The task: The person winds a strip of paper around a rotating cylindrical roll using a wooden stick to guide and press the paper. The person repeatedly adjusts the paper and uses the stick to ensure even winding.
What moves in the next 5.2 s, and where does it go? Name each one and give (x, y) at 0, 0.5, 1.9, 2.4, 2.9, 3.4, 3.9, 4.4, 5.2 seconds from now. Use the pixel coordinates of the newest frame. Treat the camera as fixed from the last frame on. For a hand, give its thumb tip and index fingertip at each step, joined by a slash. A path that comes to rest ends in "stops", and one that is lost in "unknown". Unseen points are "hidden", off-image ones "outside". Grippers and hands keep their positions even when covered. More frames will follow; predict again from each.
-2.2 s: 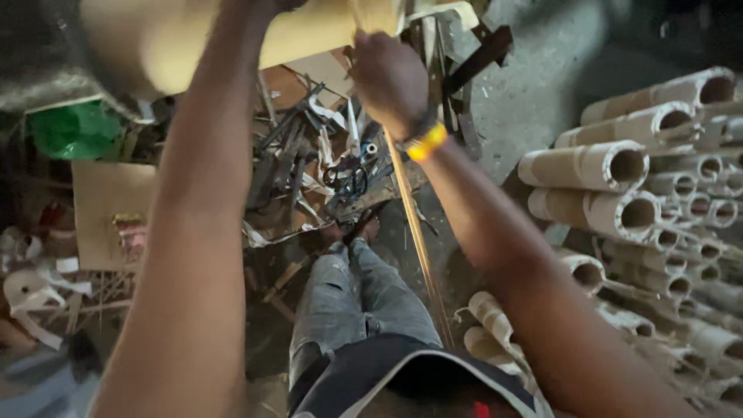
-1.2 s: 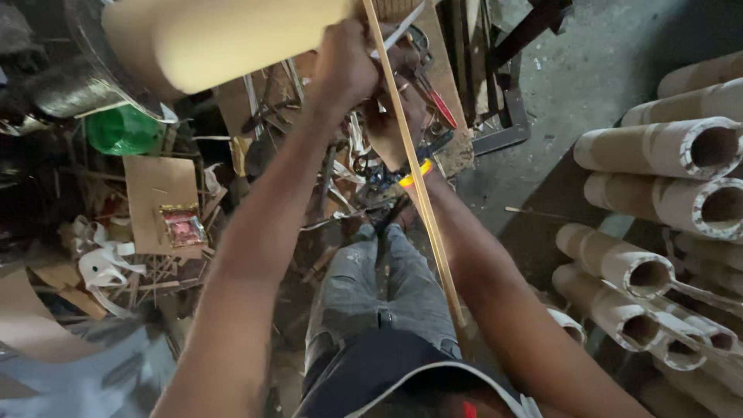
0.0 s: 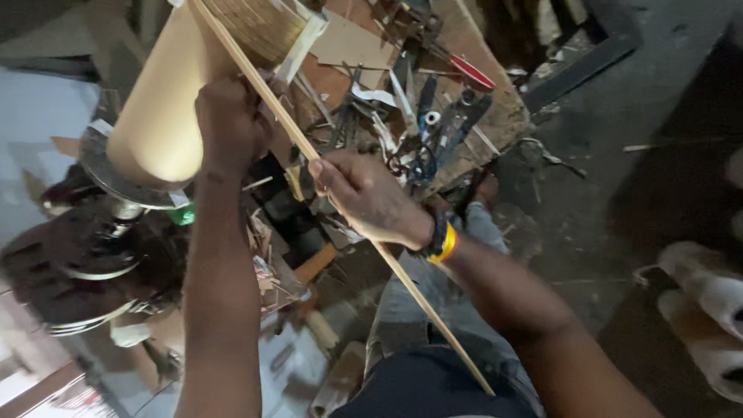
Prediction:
long tan paper strip: (348, 209) (319, 164) stops
white tape strip: (296, 56) (296, 58) hidden (307, 60) (301, 61) (301, 63) (301, 62) (303, 55) (311, 54)
metal ball-peen hammer: hidden hidden hidden hidden (410, 52) (390, 44) (389, 38) outside (400, 106)
left hand: (277, 90)/(275, 80) (276, 95)/(270, 92) (266, 112)/(268, 108) (286, 99)/(278, 103) (283, 103)/(276, 98) (282, 98)/(279, 96) (273, 102)/(269, 101) (279, 100)/(266, 95) (292, 89)/(271, 113)
right hand: (316, 167)/(327, 196) (340, 126)/(325, 111) (351, 162)/(368, 151) (362, 174)/(382, 162) (421, 63)/(404, 43) (393, 54)/(380, 62) (394, 43)/(377, 33) (378, 0)/outside (407, 139)/(403, 108)

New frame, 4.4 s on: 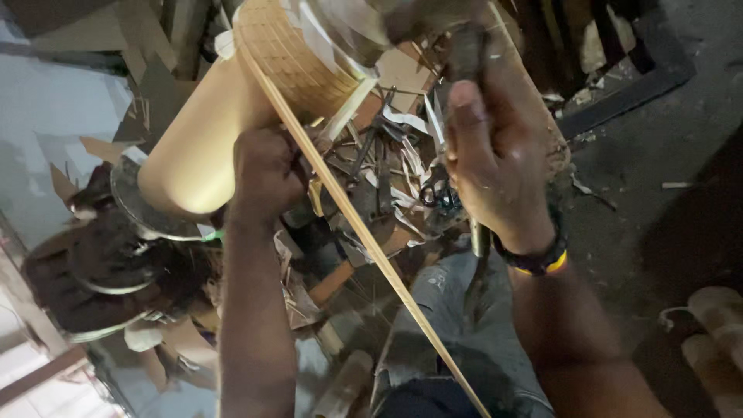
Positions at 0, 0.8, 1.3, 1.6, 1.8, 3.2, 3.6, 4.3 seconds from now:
large tan paper-covered roll: (238, 99) (238, 99) (238, 99) (238, 99) (238, 99) (249, 121) (242, 128) (244, 125)
long tan paper strip: (360, 226) (360, 226) (390, 279) (406, 294) (407, 294) (400, 280) (385, 282) (410, 249)
white tape strip: (351, 108) (357, 102) (363, 87) (362, 77) (357, 82) (331, 60) (329, 51) (329, 41)
metal ball-peen hammer: (464, 81) (438, 141) (372, 170) stops
left hand: (319, 147)/(305, 140) (331, 131)/(307, 153) (332, 115)/(318, 124) (325, 118)/(323, 118) (325, 122)/(318, 108) (294, 93)/(300, 106) (290, 87)/(297, 101) (297, 74)/(301, 76)
right hand: (453, 85)/(441, 47) (440, 175)/(439, 143) (386, 196)/(369, 214) (363, 193)/(352, 204) (361, 194)/(353, 206) (334, 154)/(335, 172) (317, 157)/(320, 153) (315, 72)/(313, 83)

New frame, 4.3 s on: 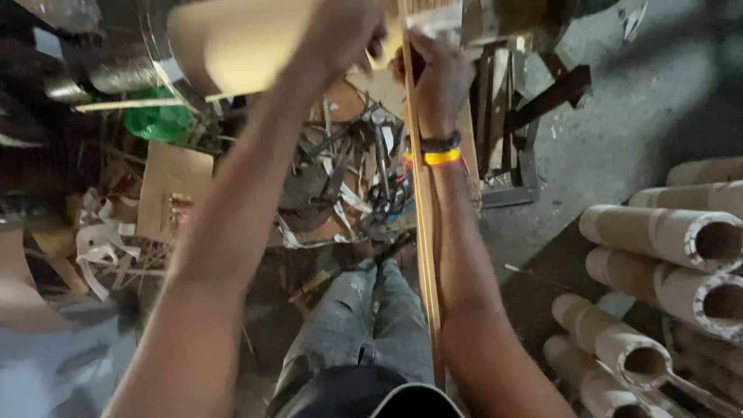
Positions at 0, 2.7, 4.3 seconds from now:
large tan paper-covered roll: (308, 41) hidden (322, 33)
long tan paper strip: (420, 197) (428, 257) (423, 201)
white tape strip: (435, 21) (509, 35) (465, 19)
right hand: (417, 34)/(408, 40) (400, 25)/(405, 29) (482, 39)/(479, 42)

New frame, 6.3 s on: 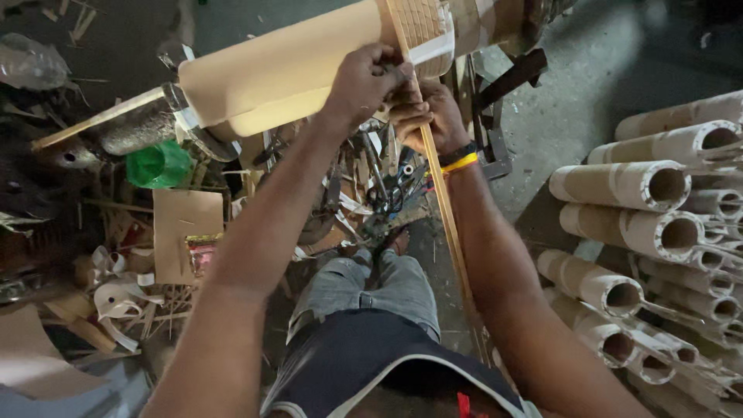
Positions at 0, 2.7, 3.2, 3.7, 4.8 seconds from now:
large tan paper-covered roll: (316, 64) hidden (324, 93) stops
long tan paper strip: (443, 203) (447, 222) (458, 233) (484, 241) (432, 158)
white tape strip: (430, 49) hidden hidden hidden (437, 76)
right hand: (412, 79)/(421, 91) (412, 109)/(414, 114) (411, 86)/(412, 86) (465, 103)/(463, 99) (440, 163)/(434, 185)

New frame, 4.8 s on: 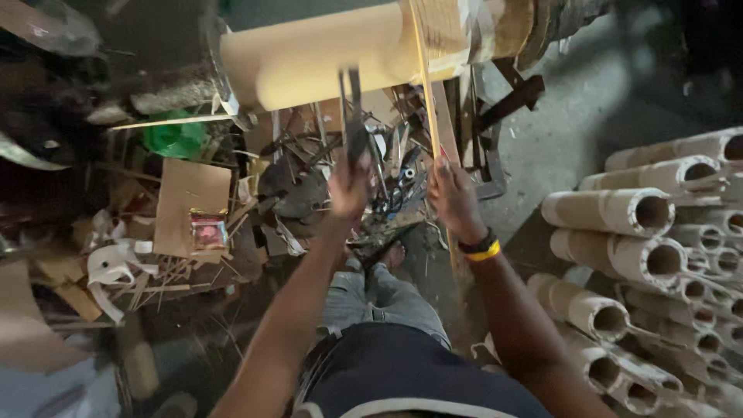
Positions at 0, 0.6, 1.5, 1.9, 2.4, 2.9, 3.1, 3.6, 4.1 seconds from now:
long tan paper strip: (437, 151) (437, 174) (434, 154) (435, 156) (437, 154) (435, 150) (433, 141) (433, 155) (436, 156)
dark flat stick: (353, 122) (350, 41) (398, 26) (398, 24) (366, 29) (396, 18) (391, 27) (396, 28) (365, 32)
left hand: (363, 164)/(363, 165) (385, 67)/(400, 75) (401, 62)/(397, 61) (395, 55)/(397, 54) (403, 64)/(403, 54) (401, 54)/(397, 51) (399, 57)/(396, 56) (400, 66)/(399, 64) (395, 63)/(402, 68)
right hand: (443, 159)/(436, 180) (446, 213)/(442, 225) (439, 195)/(439, 215) (441, 198)/(440, 214) (444, 200)/(443, 216) (434, 189)/(436, 180) (424, 168)/(425, 171) (442, 223)/(437, 239) (447, 225)/(442, 245)

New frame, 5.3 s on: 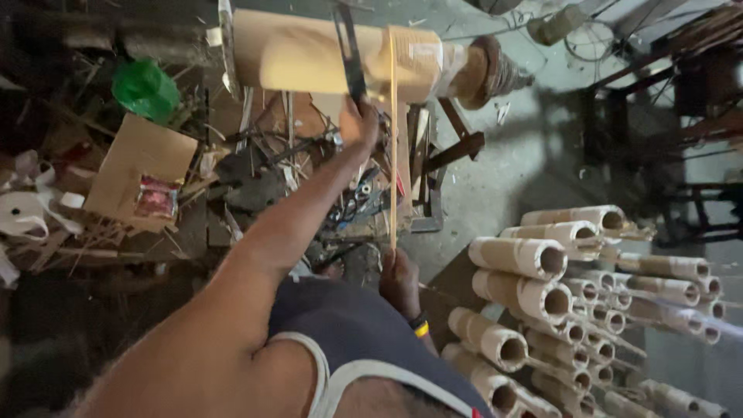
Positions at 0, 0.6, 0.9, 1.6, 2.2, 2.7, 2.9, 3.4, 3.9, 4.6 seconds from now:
dark flat stick: (351, 56) (368, 62) (387, 55) (362, 50) (376, 62) (370, 61) (363, 57) (378, 59) (360, 61) (376, 58)
left hand: (373, 100)/(372, 97) (379, 100)/(377, 93) (383, 86)/(379, 78) (387, 68)/(387, 58) (380, 84)/(376, 81) (368, 82)/(363, 76) (373, 84)/(367, 77) (374, 86)/(374, 80) (382, 93)/(377, 90) (376, 88)/(372, 78)
right hand: (390, 249)/(388, 259) (397, 233)/(395, 242) (399, 240)/(393, 246) (392, 205)/(385, 223) (394, 222)/(384, 240) (394, 235)/(387, 252) (393, 233)/(387, 249) (390, 252)/(382, 263) (395, 258)/(387, 266) (388, 260)/(384, 277)

